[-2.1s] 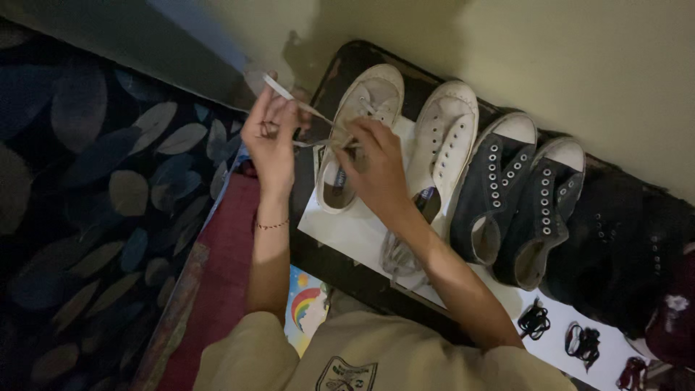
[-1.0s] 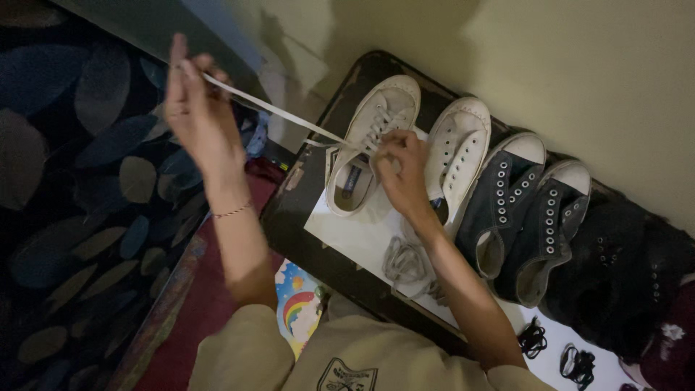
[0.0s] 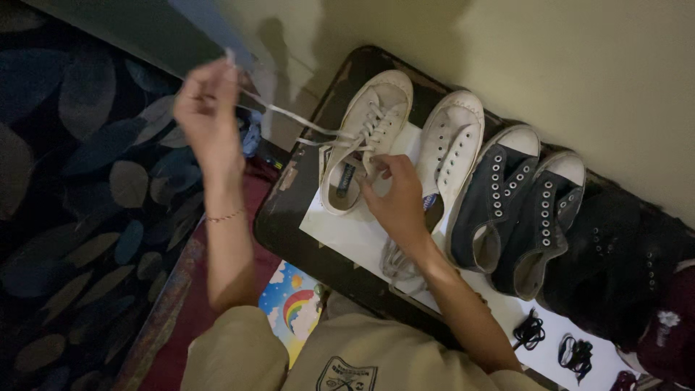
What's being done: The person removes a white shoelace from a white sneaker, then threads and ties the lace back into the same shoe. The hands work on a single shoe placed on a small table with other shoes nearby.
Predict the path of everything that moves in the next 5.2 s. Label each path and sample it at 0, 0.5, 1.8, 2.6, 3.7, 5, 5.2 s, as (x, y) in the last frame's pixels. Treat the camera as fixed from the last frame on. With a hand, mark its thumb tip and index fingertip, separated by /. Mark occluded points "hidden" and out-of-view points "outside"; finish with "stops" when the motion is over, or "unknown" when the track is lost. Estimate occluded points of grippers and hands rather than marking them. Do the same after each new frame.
white shoelace: (326, 131) (346, 140) (370, 153) (371, 142) stops
left hand: (233, 76)/(235, 69) (352, 172)/(355, 158) (353, 165)/(343, 135) (359, 148)/(347, 133) (342, 150)/(342, 134) (357, 151)/(358, 136) (356, 151)/(359, 132)
right hand: (361, 180)/(374, 159) (372, 170)/(379, 157) (429, 157)/(425, 157) (424, 170)/(414, 168) (390, 183)/(397, 190) (382, 164)/(384, 167) (382, 170)/(388, 175)

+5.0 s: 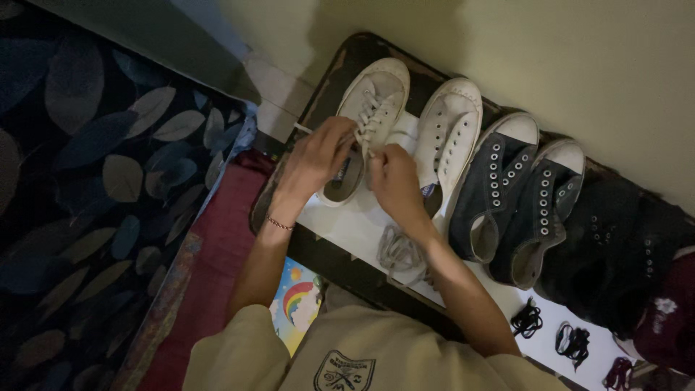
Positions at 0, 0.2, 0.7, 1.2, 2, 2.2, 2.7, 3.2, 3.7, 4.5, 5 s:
left hand: (349, 141)/(350, 126) (348, 141)/(351, 122) (340, 138)/(349, 120) (351, 147)/(354, 136) (335, 129)/(331, 133) (329, 129)/(330, 131) (333, 136)/(334, 131) (310, 134)/(314, 143) (334, 149)/(326, 111) (334, 144)/(336, 116) (334, 132)/(326, 136)
right hand: (375, 155)/(377, 158) (375, 161)/(382, 166) (362, 166)/(370, 146) (369, 153)/(372, 150) (377, 165)/(374, 175) (380, 169)/(379, 178) (380, 155)/(378, 148) (370, 162)/(370, 164) (348, 154)/(385, 118) (368, 158)/(389, 129) (382, 151)/(386, 157)

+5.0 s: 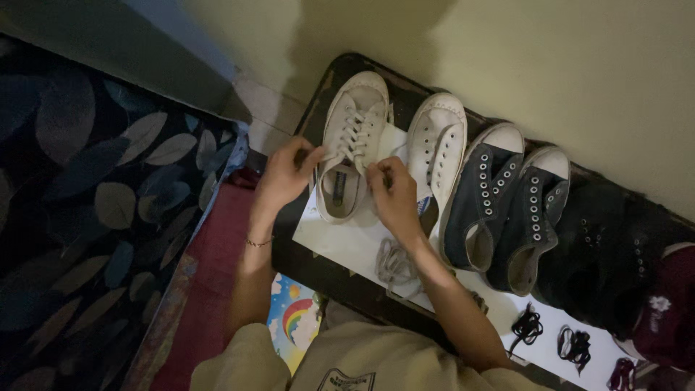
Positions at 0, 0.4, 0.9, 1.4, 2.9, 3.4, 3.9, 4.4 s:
white shoelace: (352, 143) (351, 144) (348, 147) (351, 174) (347, 144) (328, 136) (342, 151) (343, 154)
left hand: (322, 150)/(315, 154) (315, 156)/(311, 161) (284, 160)/(284, 177) (324, 151)/(348, 143) (353, 147)/(338, 137) (188, 119)/(201, 129) (209, 148)/(184, 149) (321, 168)/(322, 154)
right hand: (371, 166)/(375, 172) (379, 166)/(378, 176) (404, 177)/(396, 185) (468, 206)/(438, 171) (367, 127)/(364, 124) (459, 126)/(460, 122) (481, 163)/(495, 149) (364, 167)/(361, 156)

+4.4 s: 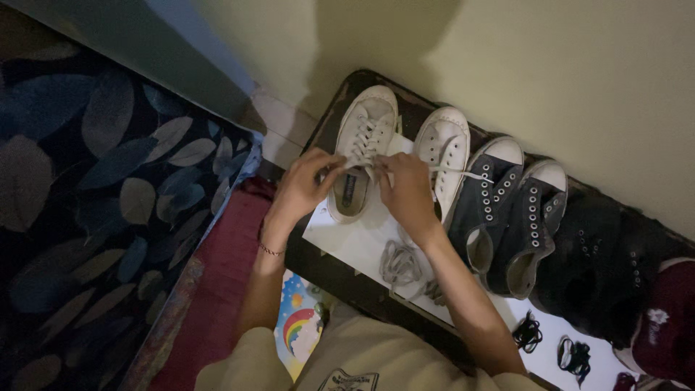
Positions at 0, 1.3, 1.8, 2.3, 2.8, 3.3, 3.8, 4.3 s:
white shoelace: (362, 159) (366, 155) (370, 151) (371, 146) (369, 143) (369, 144) (368, 144) (365, 148)
left hand: (340, 171)/(341, 159) (352, 156)/(355, 149) (361, 151)/(362, 141) (358, 148)/(360, 135) (360, 140)/(364, 136) (362, 153)/(364, 144) stops
right hand: (380, 172)/(378, 161) (384, 169)/(375, 164) (383, 159)/(383, 151) (383, 155)/(385, 145) (380, 148)/(376, 145) (371, 157)/(375, 137) (375, 150)/(374, 143) (364, 163)/(368, 152)

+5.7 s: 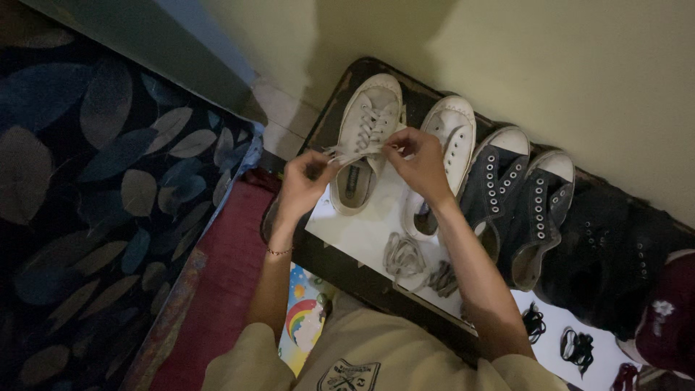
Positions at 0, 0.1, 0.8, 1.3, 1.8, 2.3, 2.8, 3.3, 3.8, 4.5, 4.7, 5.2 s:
white sneaker: (365, 144) (365, 144) (365, 144) (365, 144) (365, 144) (365, 144) (365, 144) (364, 138) (355, 117) (354, 124) stops
white shoelace: (359, 150) (359, 149) (359, 149) (359, 151) (358, 152) (357, 153) (353, 125) stops
white sneaker: (447, 157) (447, 157) (447, 157) (447, 157) (447, 157) (447, 157) (447, 157) (447, 157) (447, 157) (448, 168) (447, 170) (433, 162)
left hand: (337, 166)/(332, 165) (336, 166)/(330, 165) (330, 169)/(327, 164) (325, 167)/(323, 168) (322, 163)/(320, 167) (312, 165)/(310, 171) (335, 176)/(314, 131) (335, 163)/(335, 143) (325, 133)/(327, 117) (418, 205)/(415, 172) (425, 202)/(418, 168) (400, 182)/(401, 162)
right hand: (385, 147)/(386, 144) (385, 146)/(386, 144) (397, 145)/(393, 133) (402, 140)/(401, 138) (406, 142)/(403, 135) (413, 138)/(414, 135) (370, 177)/(385, 125) (368, 176)/(381, 145) (356, 150)/(372, 121) (439, 197)/(469, 167) (452, 209)/(463, 187) (437, 200)/(442, 181)

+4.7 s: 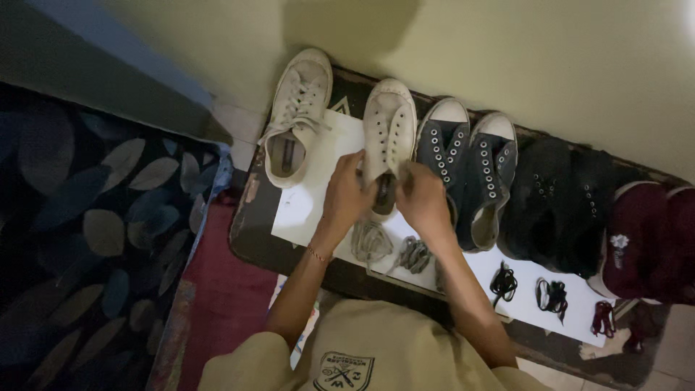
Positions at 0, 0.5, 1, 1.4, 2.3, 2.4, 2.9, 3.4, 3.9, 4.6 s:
white sneaker: (389, 147) (377, 142) (372, 145) stops
off-white shoelace: (371, 241) (371, 241) (371, 241) (371, 241) (357, 244) (357, 249) (375, 228) (381, 239) stops
left hand: (375, 182)/(363, 150) (349, 167)/(346, 147) (342, 183)/(344, 170) (337, 221)/(336, 209) (335, 236)/(334, 229) (334, 233)/(332, 225) (348, 173)/(352, 163) (371, 118)/(371, 112) (375, 121)/(376, 107) (370, 115)/(366, 98)
right hand: (399, 183)/(406, 160) (384, 177)/(386, 158) (396, 196)/(395, 175) (400, 250)/(398, 235) (359, 249)/(356, 244) (360, 255)/(358, 247) (445, 125)/(437, 117) (401, 111)/(400, 103) (392, 109)/(390, 102) (382, 115)/(375, 104)

